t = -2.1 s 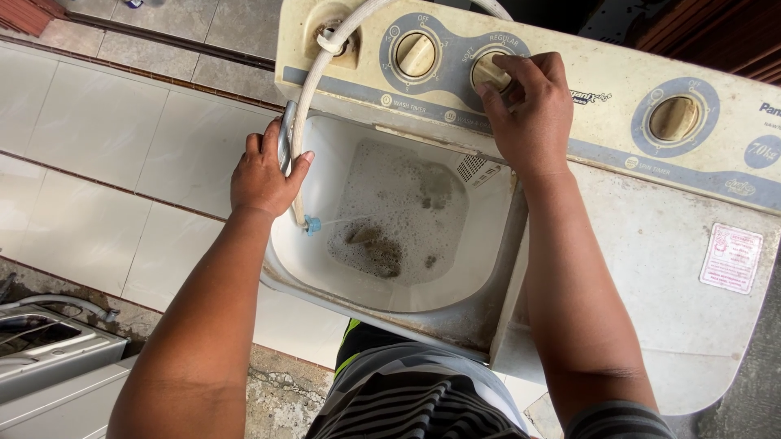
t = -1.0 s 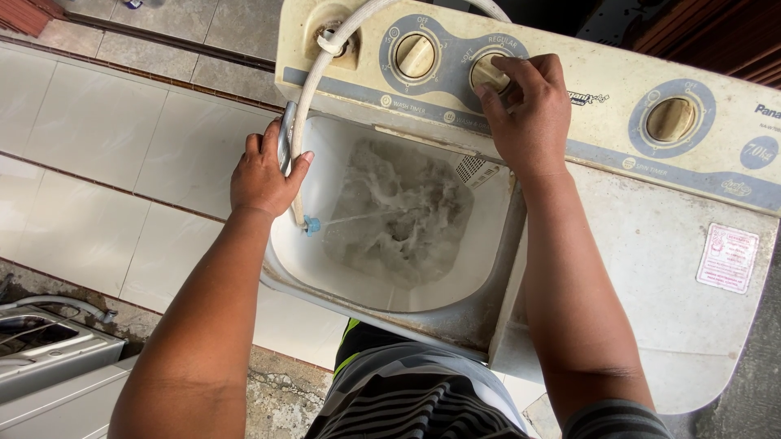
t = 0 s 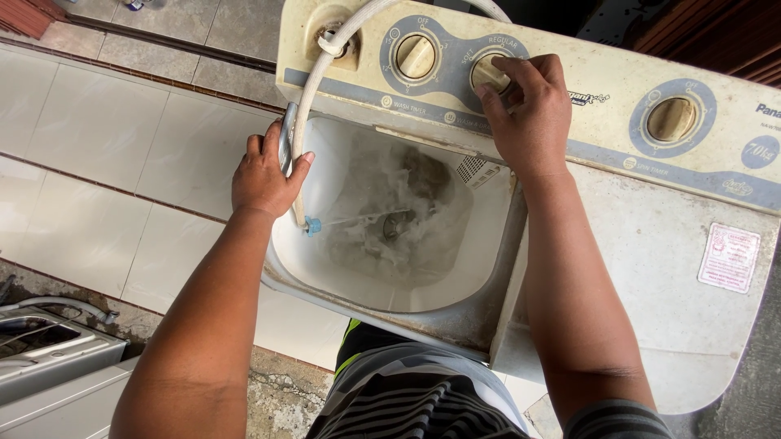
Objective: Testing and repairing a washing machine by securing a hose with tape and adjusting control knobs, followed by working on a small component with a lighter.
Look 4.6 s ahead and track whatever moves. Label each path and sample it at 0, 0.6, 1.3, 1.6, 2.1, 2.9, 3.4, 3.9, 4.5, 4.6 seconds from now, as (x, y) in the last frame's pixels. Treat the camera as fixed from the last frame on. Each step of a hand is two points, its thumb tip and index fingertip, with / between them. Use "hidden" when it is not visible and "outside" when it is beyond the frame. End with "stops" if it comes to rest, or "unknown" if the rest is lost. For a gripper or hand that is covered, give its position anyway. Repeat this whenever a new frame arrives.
right hand: (483, 89)/(494, 65) (482, 88)/(494, 64) (483, 89)/(494, 63) (484, 89)/(495, 63) (492, 94)/(501, 64) (495, 95)/(508, 66) (502, 89)/(514, 66) (517, 70)/(525, 54) (529, 52)/(541, 78) (530, 49)/(538, 69)

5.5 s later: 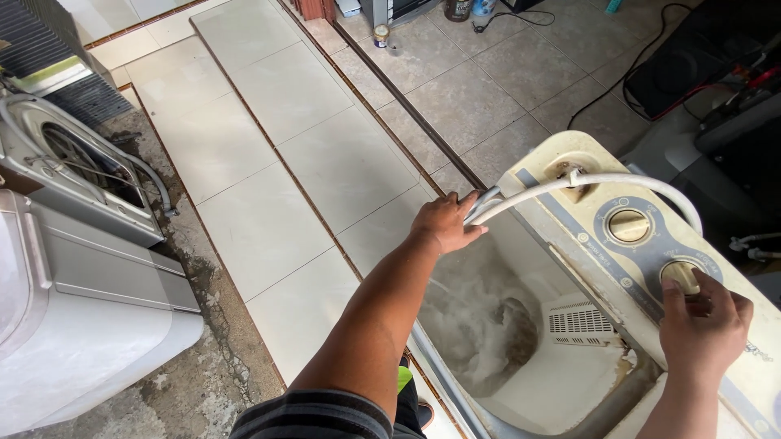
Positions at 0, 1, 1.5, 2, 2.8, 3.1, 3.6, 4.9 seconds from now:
right hand: (668, 285)/(695, 275) (674, 287)/(704, 276) (669, 299)/(704, 287) outside outside stops

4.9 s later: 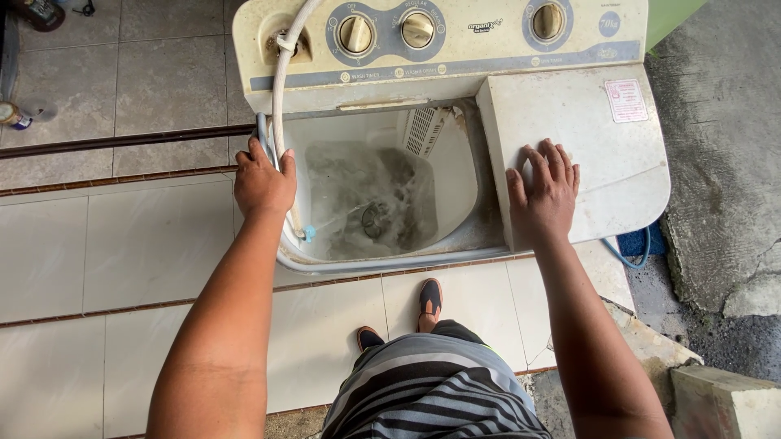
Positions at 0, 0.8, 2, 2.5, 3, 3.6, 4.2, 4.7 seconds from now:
white hose with blue connector: (281, 71) (281, 71) (288, 61) (283, 67) (292, 29) (282, 74) stops
left hand: (289, 154)/(254, 143) (292, 162)/(255, 138) (290, 53)/(280, 45) (286, 53)/(280, 42) (290, 43)/(283, 52) (267, 130)/(248, 143) (255, 135)/(254, 167) (252, 136)/(251, 166)
right hand: (507, 171)/(525, 150) (508, 171)/(526, 150) (510, 172)/(523, 152) (509, 172)/(522, 152) (509, 173)/(522, 153) (464, 106)/(469, 98) (419, 21)/(423, 24) (421, 21)/(422, 23)

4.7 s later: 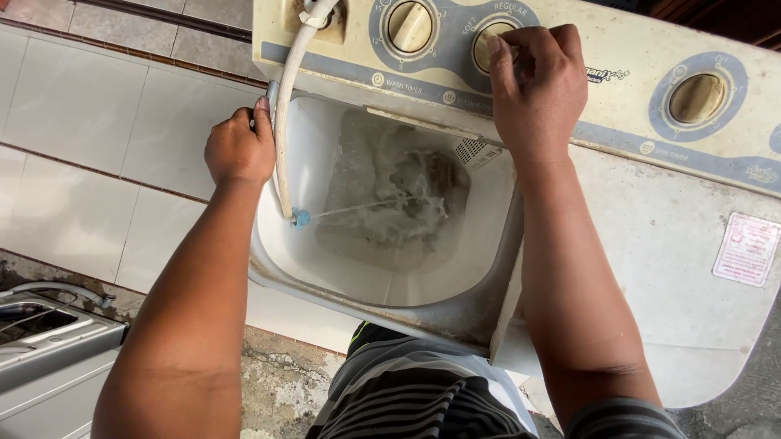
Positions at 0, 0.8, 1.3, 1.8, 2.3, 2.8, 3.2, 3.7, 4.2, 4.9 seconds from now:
right hand: (498, 43)/(500, 44) (531, 34)/(520, 38) (520, 41)/(509, 42) stops

